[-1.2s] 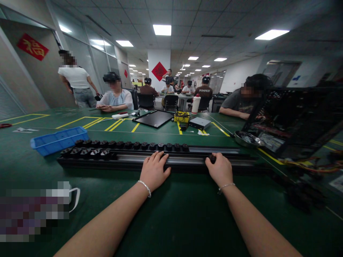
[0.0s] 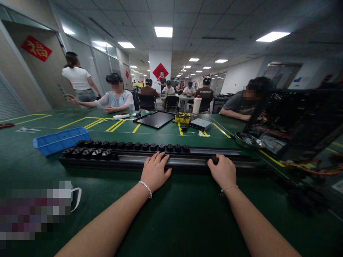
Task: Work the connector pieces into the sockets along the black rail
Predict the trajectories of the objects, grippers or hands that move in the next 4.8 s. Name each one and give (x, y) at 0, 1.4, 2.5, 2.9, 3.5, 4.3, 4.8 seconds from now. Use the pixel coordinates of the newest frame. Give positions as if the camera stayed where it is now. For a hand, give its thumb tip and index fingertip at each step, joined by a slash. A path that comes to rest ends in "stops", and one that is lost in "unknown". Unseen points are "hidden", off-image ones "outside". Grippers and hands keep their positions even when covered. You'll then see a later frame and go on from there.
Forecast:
left hand: (170, 168)/(170, 156) (170, 168)/(169, 156) (170, 167)/(169, 156) (170, 168)/(169, 156) (170, 169)/(169, 156) (172, 175)/(176, 160) (173, 175)/(175, 161)
right hand: (211, 160)/(214, 157) (212, 160)/(216, 160) (213, 160)/(217, 157) (214, 160)/(215, 159) (214, 161)/(217, 156) (207, 168)/(206, 161) (209, 170)/(209, 163)

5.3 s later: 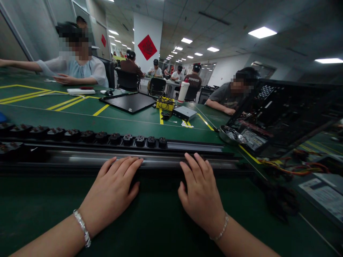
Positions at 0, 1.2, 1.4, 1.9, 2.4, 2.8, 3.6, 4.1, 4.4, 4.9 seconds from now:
left hand: (138, 182)/(143, 161) (138, 181)/(143, 161) (137, 181)/(143, 161) (136, 180)/(144, 160) (157, 183)/(167, 164) (167, 198)/(170, 170) (167, 205)/(174, 177) stops
right hand: (184, 181)/(180, 164) (185, 182)/(181, 165) (185, 181)/(181, 165) (185, 181)/(182, 163) (180, 180)/(178, 165) (183, 176)/(180, 166) (186, 177)/(184, 163) (187, 177)/(184, 163) (187, 177)/(184, 163) (193, 178)/(186, 162)

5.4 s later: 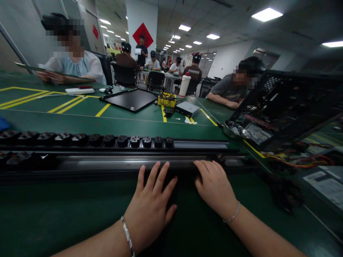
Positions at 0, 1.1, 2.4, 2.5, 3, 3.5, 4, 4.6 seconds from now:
left hand: (179, 205)/(178, 179) (177, 203)/(174, 172) (155, 176)/(174, 165) (157, 176)/(172, 165) (160, 176)/(171, 166) stops
right hand: (199, 174)/(193, 163) (204, 174)/(197, 161) (206, 173)/(201, 159) (205, 173)/(200, 159) (206, 173)/(201, 161) (208, 173)/(202, 159) (209, 172)/(202, 159) (211, 171)/(205, 159)

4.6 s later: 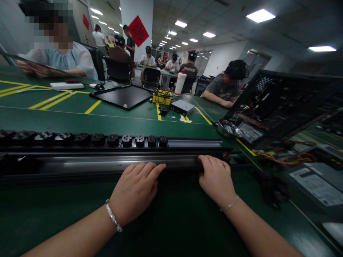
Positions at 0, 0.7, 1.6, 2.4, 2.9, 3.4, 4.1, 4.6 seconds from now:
right hand: (205, 170)/(199, 158) (207, 171)/(202, 159) (215, 169)/(210, 161) (218, 167)/(211, 161) (217, 166)/(211, 161) (217, 167)/(212, 161) (219, 168)/(215, 161) (221, 169)/(217, 161)

